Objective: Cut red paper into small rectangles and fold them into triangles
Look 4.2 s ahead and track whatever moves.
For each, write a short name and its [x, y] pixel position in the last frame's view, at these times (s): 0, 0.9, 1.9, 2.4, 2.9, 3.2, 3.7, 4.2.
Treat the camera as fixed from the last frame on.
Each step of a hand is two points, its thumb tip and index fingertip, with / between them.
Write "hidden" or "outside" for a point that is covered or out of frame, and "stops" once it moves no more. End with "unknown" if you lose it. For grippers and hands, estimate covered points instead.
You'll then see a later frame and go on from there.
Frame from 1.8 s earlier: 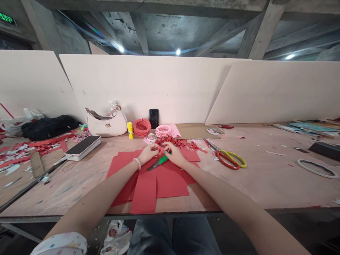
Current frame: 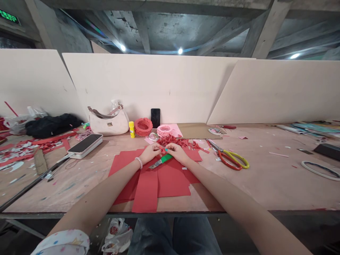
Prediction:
left hand: [163, 151]/[163, 150] [165, 151]/[165, 152] [163, 150]/[164, 150] [165, 150]/[164, 151] [163, 151]/[165, 153] [163, 152]/[167, 153] [164, 154]/[166, 157] [164, 153]/[165, 157]

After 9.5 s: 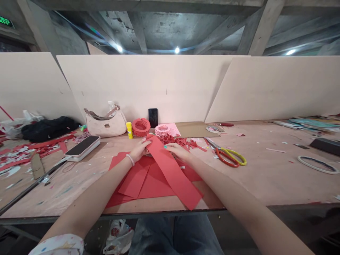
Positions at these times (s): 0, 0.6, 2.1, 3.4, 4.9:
long red paper strip: [171, 171] [165, 175] [159, 178] [151, 175] [153, 174]
left hand: [153, 141]/[154, 140] [159, 147]/[161, 148] [159, 146]/[161, 146] [163, 152]/[164, 154] [162, 152]/[161, 157]

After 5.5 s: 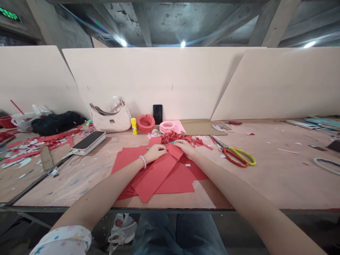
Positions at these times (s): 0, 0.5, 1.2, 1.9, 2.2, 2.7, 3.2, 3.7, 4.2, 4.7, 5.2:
green utility knife: [178, 158] [178, 158] [178, 158] [178, 158] [178, 158] [178, 158] [178, 158] [168, 153] [171, 143] [169, 158] [171, 155]
long red paper strip: [157, 173] [157, 171] [156, 170] [157, 176] [154, 175] [154, 176] [152, 174] [141, 173] stops
left hand: [168, 151]/[166, 156] [168, 150]/[167, 155] [166, 148]/[166, 152] [168, 149]/[168, 152] [168, 148]/[167, 153] [162, 141]/[162, 147] [159, 139]/[159, 144] [156, 144]/[156, 144] [153, 145]/[157, 142] [153, 143]/[157, 145] [159, 151]/[163, 147]
right hand: [173, 143]/[173, 145] [173, 144]/[173, 144] [175, 143]/[173, 143] [174, 146]/[173, 147] [173, 149]/[171, 150] [176, 147]/[175, 149] [179, 146]/[181, 148] [171, 156]/[169, 155] [177, 150]/[172, 143] [178, 160]/[169, 157] [178, 159]/[168, 154]

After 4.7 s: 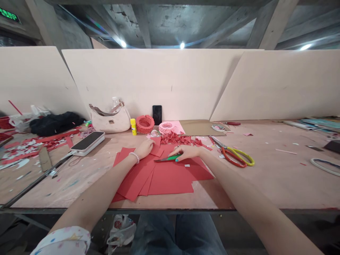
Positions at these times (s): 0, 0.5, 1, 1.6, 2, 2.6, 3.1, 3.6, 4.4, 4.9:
green utility knife: [168, 158] [170, 156] [169, 156] [172, 153] [173, 152] [175, 151] [176, 149] [178, 148] [178, 155] [178, 160]
small red paper rectangle: hidden hidden hidden hidden hidden [162, 143] [162, 143] [161, 144] [146, 149] [146, 149]
left hand: [152, 144]/[156, 145] [158, 152]/[162, 147] [156, 151]/[164, 147] [156, 152]/[164, 148] [155, 154]/[165, 149] [158, 153]/[166, 150] [158, 153]/[166, 151] [161, 152]/[159, 151] [158, 157]/[165, 151] [160, 158]/[165, 151]
right hand: [177, 161]/[169, 157] [177, 159]/[167, 155] [178, 159]/[168, 155] [179, 156]/[168, 153] [177, 156]/[168, 149] [178, 155]/[170, 151] [180, 151]/[172, 149] [181, 150]/[171, 149] unknown

